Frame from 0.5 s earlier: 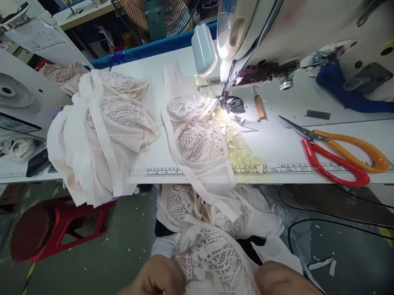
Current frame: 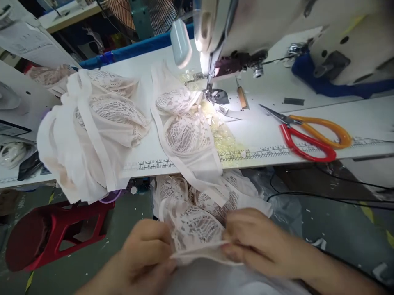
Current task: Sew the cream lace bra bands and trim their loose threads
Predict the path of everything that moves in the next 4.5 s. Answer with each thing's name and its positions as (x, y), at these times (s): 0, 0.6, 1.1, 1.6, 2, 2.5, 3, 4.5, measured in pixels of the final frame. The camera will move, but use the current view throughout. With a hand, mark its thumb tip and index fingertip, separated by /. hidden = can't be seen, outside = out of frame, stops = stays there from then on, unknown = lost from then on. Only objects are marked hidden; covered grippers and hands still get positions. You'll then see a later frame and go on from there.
cream lace bra: (198, 239) (212, 237) (216, 260) (209, 267) (211, 265) (220, 251) (218, 252) (210, 228)
left hand: (174, 256)/(174, 267) (172, 228)/(188, 233) (169, 260)/(183, 261) (164, 260)/(172, 274) (180, 230)/(177, 227) (209, 213)/(199, 204) (187, 202)/(190, 211) (141, 182)/(141, 182)
right hand: (231, 251)/(228, 252) (244, 247)/(247, 253) (251, 261)/(243, 247) (250, 266)/(238, 267) (241, 256)/(238, 257) unknown

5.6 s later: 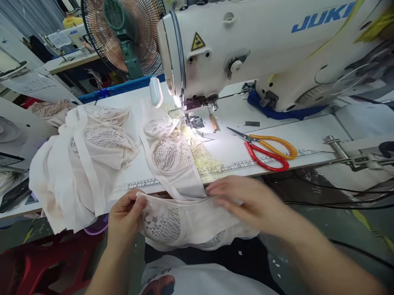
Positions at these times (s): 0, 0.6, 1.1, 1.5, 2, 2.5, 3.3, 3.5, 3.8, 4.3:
cream lace bra: (185, 221) (162, 239) (183, 226) (184, 224) (186, 232) (186, 232) (199, 248) stops
red and orange scissors: (260, 146) (260, 146) (260, 146) (260, 146) (260, 146) (256, 145) (218, 208) (223, 206) (222, 204) (218, 199)
left hand: (144, 197)/(142, 201) (138, 216)/(136, 220) (135, 200)/(132, 200) unknown
right hand: (218, 200)/(209, 199) (173, 239)/(176, 234) (227, 208)/(218, 208) (231, 201)/(230, 203) (247, 219)/(239, 209) (267, 153)/(262, 147) (195, 217)/(202, 206) stops

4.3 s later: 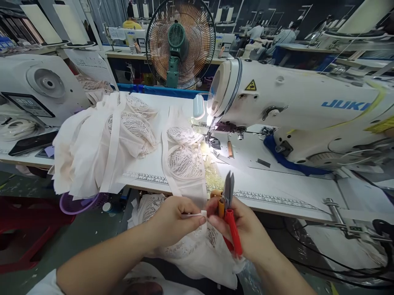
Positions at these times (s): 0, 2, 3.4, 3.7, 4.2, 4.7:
cream lace bra: (200, 250) (174, 239) (186, 249) (184, 262) (173, 260) (170, 256)
red and orange scissors: (228, 213) (204, 251) (230, 266) (237, 280) (203, 265) (197, 268)
left hand: (205, 218)/(191, 228) (169, 211)/(172, 210) (152, 222)/(158, 221) (139, 240)/(150, 239) (160, 243)/(170, 245) (153, 224)/(155, 224)
right hand: (209, 220)/(212, 215) (200, 249)/(200, 249) (212, 255)/(220, 262) (215, 269)/(224, 283) (186, 268)/(183, 246) (187, 258)/(190, 269)

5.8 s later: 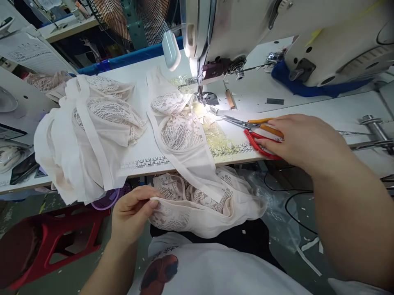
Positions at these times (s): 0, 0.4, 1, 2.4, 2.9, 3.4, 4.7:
cream lace bra: (188, 217) (174, 211) (179, 220) (177, 236) (180, 239) (186, 237) (191, 222)
left hand: (156, 200)/(157, 197) (152, 202)/(153, 198) (138, 211)/(141, 206) (151, 210)/(148, 213) (159, 207)/(152, 211) (159, 209)/(164, 207) (149, 204)/(158, 207)
right hand: (256, 138)/(268, 141) (191, 213)/(191, 209) (200, 220)/(207, 228) unknown

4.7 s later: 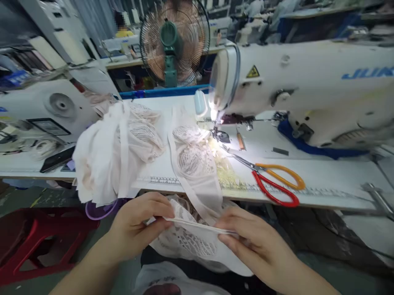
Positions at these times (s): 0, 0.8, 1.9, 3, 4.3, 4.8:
cream lace bra: (200, 242) (194, 173) (203, 174) (213, 173) (199, 220) (160, 209)
left hand: (167, 216)/(178, 219) (164, 207)/(162, 207) (167, 199)/(166, 211) (195, 190)/(201, 186) (167, 173)/(158, 180) (144, 186)/(141, 189)
right hand: (224, 232)/(216, 237) (208, 191)/(200, 188) (254, 193)/(248, 190) (274, 190)/(271, 191) (283, 154)/(275, 146) (223, 170)/(219, 163)

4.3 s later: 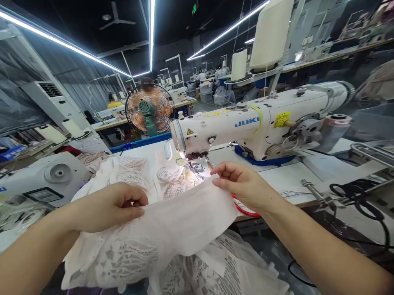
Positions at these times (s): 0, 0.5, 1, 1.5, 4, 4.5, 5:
cream lace bra: (157, 234) (151, 242) (154, 249) (157, 246) (108, 184) stops
cream lace bra: (172, 179) (172, 179) (172, 179) (172, 179) (179, 239) (174, 252) (175, 294)
left hand: (146, 211)/(142, 219) (133, 229)/(131, 233) (138, 234)/(138, 239) (141, 234)/(139, 240) (154, 265)/(157, 247) (145, 274)/(155, 248) (166, 287)/outside
right hand: (211, 181)/(212, 175) (188, 199)/(187, 195) (191, 208)/(197, 209) (198, 210)/(202, 213) (211, 228)/(212, 236) (191, 291)/outside outside

